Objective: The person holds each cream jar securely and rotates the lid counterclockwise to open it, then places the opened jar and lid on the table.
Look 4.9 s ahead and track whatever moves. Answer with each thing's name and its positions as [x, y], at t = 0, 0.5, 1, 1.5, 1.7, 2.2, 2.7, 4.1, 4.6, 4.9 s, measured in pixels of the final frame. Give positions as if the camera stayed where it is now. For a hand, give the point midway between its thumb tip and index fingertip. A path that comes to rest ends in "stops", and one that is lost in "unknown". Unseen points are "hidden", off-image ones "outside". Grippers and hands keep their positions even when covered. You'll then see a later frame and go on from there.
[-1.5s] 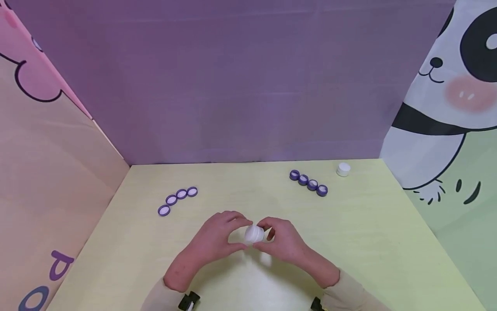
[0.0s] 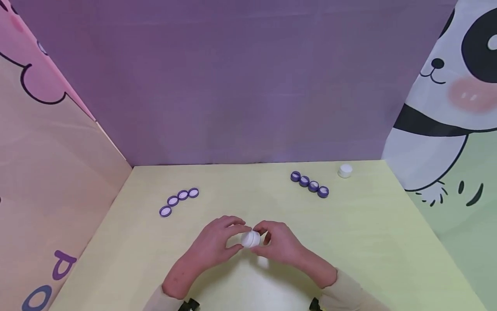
white cream jar: [256, 239] [258, 240] [259, 242] [263, 243] [264, 244] [263, 245] [266, 245] [268, 248] stops
white jar lid: [248, 239] [250, 238] [247, 239] [238, 238] [233, 237] [214, 233] [201, 229] [181, 209] stops
left hand: [240, 237] [244, 235] [242, 238] [230, 241] [226, 239] [212, 232] [200, 228] [179, 210] [176, 207] [176, 207]
right hand: [244, 240] [246, 241] [249, 243] [254, 245] [255, 246] [255, 247] [258, 248] [260, 249] stops

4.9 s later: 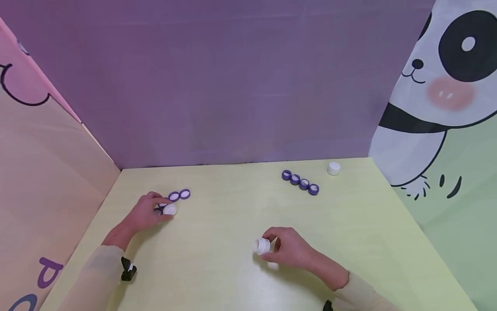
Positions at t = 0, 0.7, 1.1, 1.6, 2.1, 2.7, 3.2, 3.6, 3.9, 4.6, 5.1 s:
white cream jar: [262, 246] [262, 248] [265, 244] [268, 238] [273, 229] [291, 218] [306, 209] [307, 202] [308, 197] [307, 195] [306, 194]
left hand: [168, 209] [169, 208] [174, 205] [190, 212] [212, 227] [219, 244] [226, 242] [233, 241] [234, 242] [231, 243] [229, 245]
right hand: [254, 248] [254, 248] [258, 245] [259, 238] [265, 229] [282, 219] [297, 208] [299, 200] stops

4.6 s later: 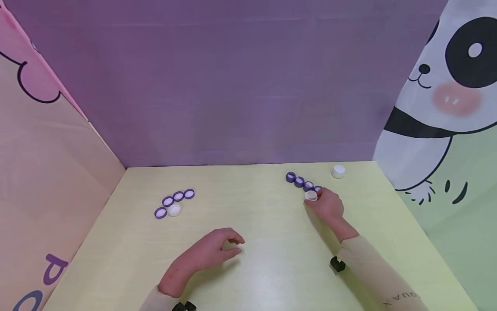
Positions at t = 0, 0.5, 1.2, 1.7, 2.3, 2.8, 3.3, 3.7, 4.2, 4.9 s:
white cream jar: [339, 174] [339, 174] [339, 174] [339, 174] [339, 174] [338, 172] [339, 173] [337, 170] [329, 175] [309, 196]
white jar lid: [339, 169] [339, 169] [339, 169] [339, 169] [339, 169] [339, 169] [339, 169] [338, 165] [329, 169] [306, 191]
left hand: [236, 244] [233, 245] [237, 250] [252, 253] [249, 254] [251, 255] [251, 253] [252, 249] [247, 244] [250, 231]
right hand: [302, 199] [303, 201] [317, 194] [335, 178] [333, 173] [330, 174] [331, 175] [328, 172] [320, 174] [299, 194]

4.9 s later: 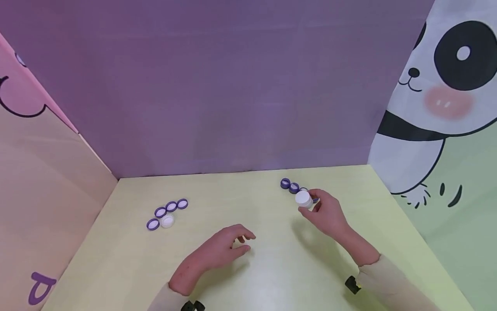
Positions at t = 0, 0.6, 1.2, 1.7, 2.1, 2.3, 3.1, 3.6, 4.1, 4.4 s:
white cream jar: [304, 203] [278, 227] [266, 238] [262, 240] [261, 239] [263, 238] [262, 241] stops
white jar lid: [302, 198] [272, 222] [259, 236] [255, 240] [254, 238] [255, 237] [254, 240] [256, 239] [255, 241] [254, 243]
left hand: [246, 240] [253, 236] [256, 237] [250, 238] [247, 236] [249, 237] [249, 239] [251, 234] [247, 239] [248, 241]
right hand: [295, 201] [266, 224] [253, 239] [248, 240] [248, 237] [252, 237] stops

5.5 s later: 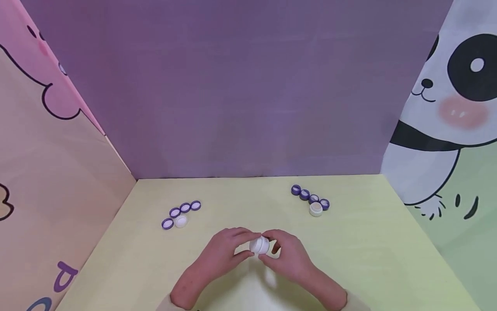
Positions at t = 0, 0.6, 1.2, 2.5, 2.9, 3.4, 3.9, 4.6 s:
white cream jar: [264, 246] [265, 244] [265, 246] [268, 246] [270, 247] [272, 249] [275, 250] [277, 251]
white jar lid: [256, 245] [257, 242] [256, 245] [227, 239] [215, 237] [201, 227] [195, 219] [192, 216]
left hand: [250, 242] [251, 237] [254, 245] [225, 238] [213, 237] [199, 228] [195, 220] [191, 216]
right hand: [253, 244] [254, 243] [253, 245] [260, 246] [262, 246] [264, 249] [267, 251] [270, 252]

